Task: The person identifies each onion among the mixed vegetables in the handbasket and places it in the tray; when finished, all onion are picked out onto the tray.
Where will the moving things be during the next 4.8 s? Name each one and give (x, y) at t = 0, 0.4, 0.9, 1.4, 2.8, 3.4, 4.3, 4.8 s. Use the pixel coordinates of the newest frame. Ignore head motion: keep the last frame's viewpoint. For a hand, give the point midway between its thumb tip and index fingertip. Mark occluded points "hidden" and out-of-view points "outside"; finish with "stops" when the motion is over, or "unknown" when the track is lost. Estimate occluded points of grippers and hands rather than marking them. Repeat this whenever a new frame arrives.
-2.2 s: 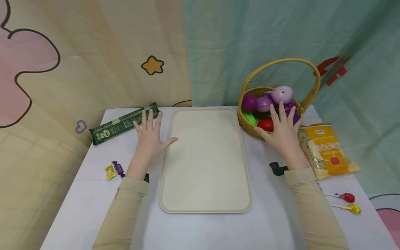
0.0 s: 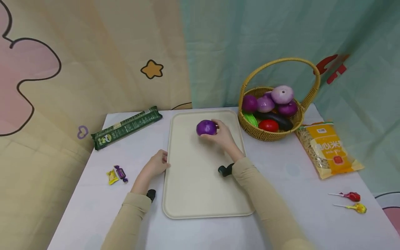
dark violet onion: (206, 128) (192, 130) (188, 129) stops
magenta onion: (249, 103) (249, 103) (249, 103) (249, 103) (249, 103) (249, 106) (216, 126) (208, 126)
right hand: (206, 127) (191, 129) (194, 127) (235, 118) (263, 129) (248, 105) (220, 122) (211, 124)

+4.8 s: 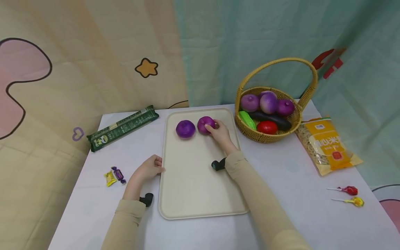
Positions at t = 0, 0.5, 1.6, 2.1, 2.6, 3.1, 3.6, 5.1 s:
pale lavender onion: (269, 103) (269, 103) (267, 101) (264, 103) (218, 130) (192, 149) (192, 149) (196, 151)
right hand: (208, 123) (212, 121) (268, 100) (268, 102) (224, 129) (197, 145) (197, 144) (249, 101)

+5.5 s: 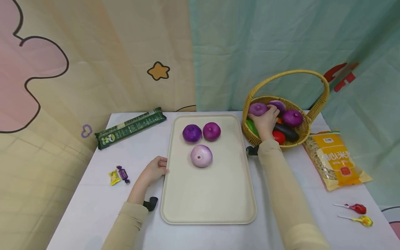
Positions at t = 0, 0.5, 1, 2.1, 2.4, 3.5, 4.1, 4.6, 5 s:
mauve onion: (258, 110) (249, 125) (223, 146) (221, 150) stops
magenta onion: (292, 118) (292, 118) (292, 118) (292, 118) (292, 118) (287, 113) (261, 122) (202, 173) (195, 175)
right hand: (258, 109) (250, 124) (224, 145) (275, 110) (293, 102) (286, 111) (258, 120) (199, 173) (193, 176)

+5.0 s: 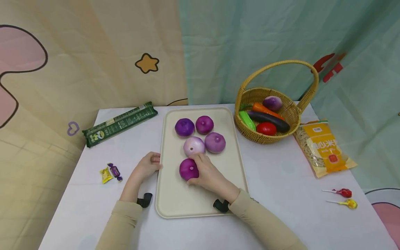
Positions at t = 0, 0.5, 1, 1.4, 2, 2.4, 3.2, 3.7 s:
purple and cream onion: (273, 103) (273, 103) (273, 103) (273, 103) (274, 100) (274, 98) (229, 149) hidden
right hand: (187, 170) (190, 168) (252, 105) (281, 88) (279, 99) (282, 98) (230, 149) unknown

